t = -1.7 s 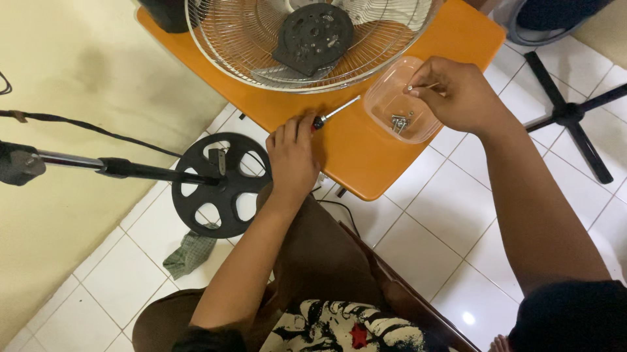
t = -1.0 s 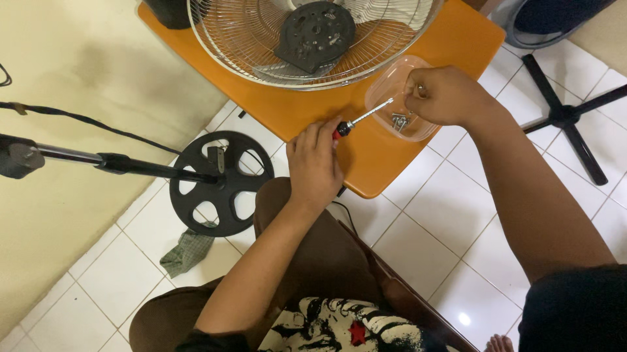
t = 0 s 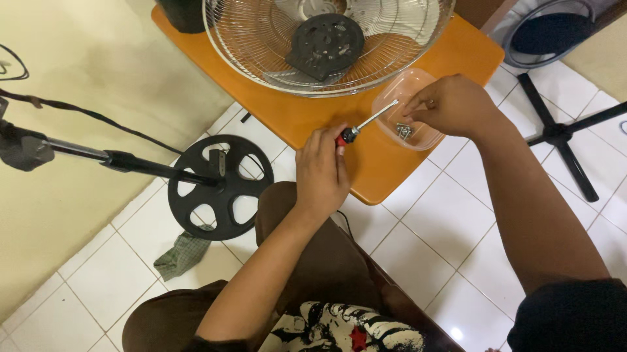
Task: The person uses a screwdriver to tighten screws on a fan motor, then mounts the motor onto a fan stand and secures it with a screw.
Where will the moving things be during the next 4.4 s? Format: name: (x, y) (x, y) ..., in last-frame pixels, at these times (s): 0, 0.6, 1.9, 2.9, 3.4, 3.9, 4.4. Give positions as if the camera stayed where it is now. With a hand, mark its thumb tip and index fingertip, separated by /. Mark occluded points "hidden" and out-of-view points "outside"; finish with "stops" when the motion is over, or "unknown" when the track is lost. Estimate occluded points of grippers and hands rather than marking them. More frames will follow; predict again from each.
red and black screwdriver: (349, 135) (276, 163) (110, 229) (102, 224) (108, 229) (97, 225) (34, 220)
long silver screw: (430, 104) (339, 120) hidden (139, 201) (129, 202) (119, 202) (56, 183)
small silver nut: hidden (311, 141) (140, 202) hidden hidden hidden hidden
left hand: (339, 150)/(343, 125) (293, 170)/(282, 154) (128, 219)/(113, 216) (117, 210)/(103, 196) (123, 219)/(107, 204) (115, 211)/(106, 201) (55, 197)/(49, 187)
right hand: (412, 118)/(410, 111) (317, 143)/(312, 138) (138, 195)/(148, 208) (153, 202)/(139, 198) (145, 199)/(132, 176) (137, 201)/(122, 185) (78, 116)/(17, 58)

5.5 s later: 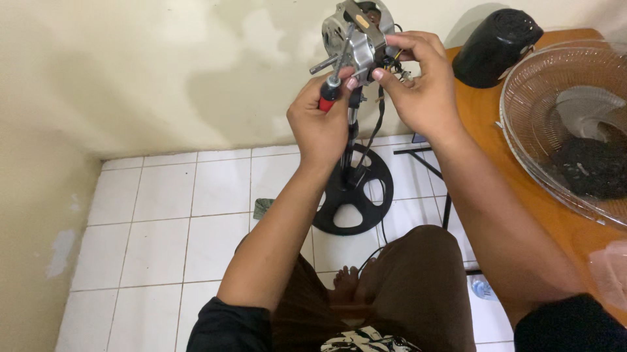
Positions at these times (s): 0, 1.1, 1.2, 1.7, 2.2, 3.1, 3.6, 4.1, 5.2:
red and black screwdriver: (331, 89) (360, 67) (361, 68) (369, 61) (373, 55) (346, 49) (330, 50) stops
long silver screw: (361, 72) hidden hidden hidden hidden hidden hidden (364, 40) (365, 42)
left hand: (351, 81)/(349, 72) (351, 71)/(360, 42) (350, 72)/(360, 43) (351, 60)/(362, 37) (358, 57)/(365, 37) (356, 46)/(353, 37) stops
right hand: (378, 77)/(388, 43) (375, 67)/(390, 39) (378, 67)/(389, 38) (379, 64)/(389, 38) (376, 63)/(389, 36) (366, 65)/(384, 40) (361, 68)/(382, 41) (364, 62)/(376, 19) (361, 68)/(379, 19)

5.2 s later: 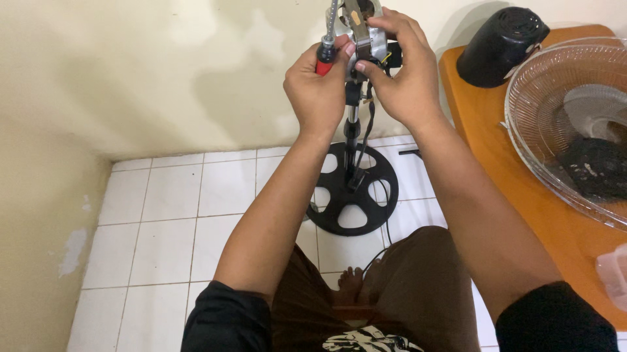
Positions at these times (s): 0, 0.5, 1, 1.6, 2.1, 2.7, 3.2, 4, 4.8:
red and black screwdriver: (326, 53) (321, 50) (342, 52) (343, 51) (339, 55) (343, 52) (300, 88) (296, 81) (296, 79)
small silver nut: hidden hidden hidden (387, 53) (386, 54) (392, 52) (384, 44) (374, 43) (373, 44)
left hand: (348, 45)/(344, 39) (351, 38)/(344, 38) (373, 47)/(379, 51) (379, 53)/(382, 51) (383, 60)/(376, 59) (380, 62)/(374, 60) (307, 89)/(291, 86) (306, 83)/(288, 80) (306, 79)/(289, 75)
right hand: (358, 70)/(374, 21) (365, 65)/(386, 18) (383, 59)/(378, 35) (387, 57)/(389, 40) (390, 60)/(387, 46) (392, 59)/(392, 45) (387, 48)/(385, 34) (383, 49)/(378, 34) (383, 49)/(378, 37)

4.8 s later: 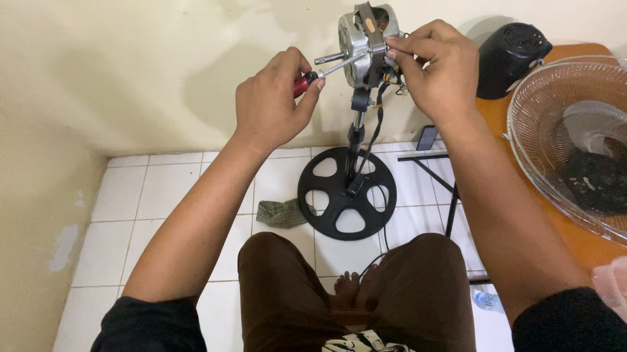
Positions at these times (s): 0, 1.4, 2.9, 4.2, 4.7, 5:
red and black screwdriver: (311, 78) (310, 72) (304, 61) (303, 59) (301, 58) (306, 71)
left hand: (321, 79)/(304, 74) (297, 82)/(294, 71) (265, 62)/(273, 63) (281, 61)/(275, 53) (269, 50)/(257, 40) (275, 60)/(274, 86)

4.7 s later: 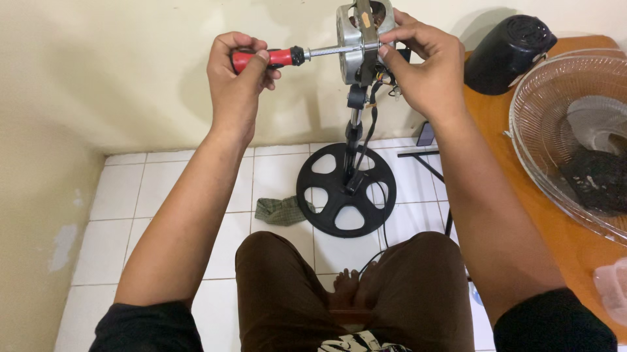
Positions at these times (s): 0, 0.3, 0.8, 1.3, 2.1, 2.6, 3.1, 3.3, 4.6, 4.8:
red and black screwdriver: (297, 56) (303, 69) (299, 56) (298, 55) (300, 61) (303, 63) (302, 63) (302, 61) (299, 54) (301, 60)
left hand: (263, 48)/(251, 37) (270, 58)/(269, 85) (263, 48)/(264, 48) (262, 49)/(258, 46) (247, 39)/(265, 64) (257, 45)/(264, 69) (248, 44)/(268, 67) (257, 50)/(265, 51) (260, 48)/(256, 38) (250, 42)/(267, 56)

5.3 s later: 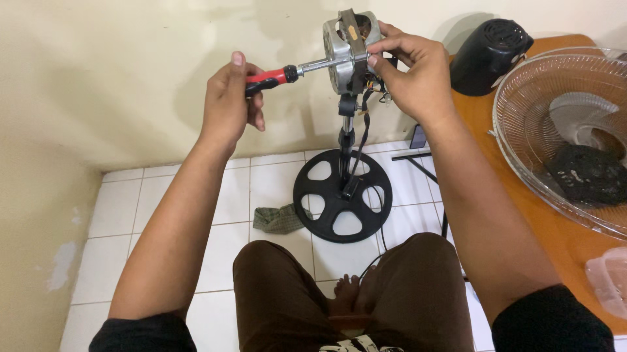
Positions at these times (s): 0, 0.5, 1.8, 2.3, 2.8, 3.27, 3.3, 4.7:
red and black screwdriver: (291, 73) (290, 70) (297, 90) (297, 91) (298, 90) (291, 81) (291, 82) (299, 86)
left hand: (244, 63)/(258, 77) (256, 69)/(254, 66) (256, 99)/(266, 97) (258, 102)/(268, 102) (257, 100)/(267, 106) (250, 82)/(256, 94) (251, 82)/(255, 94) (271, 104)/(261, 94)

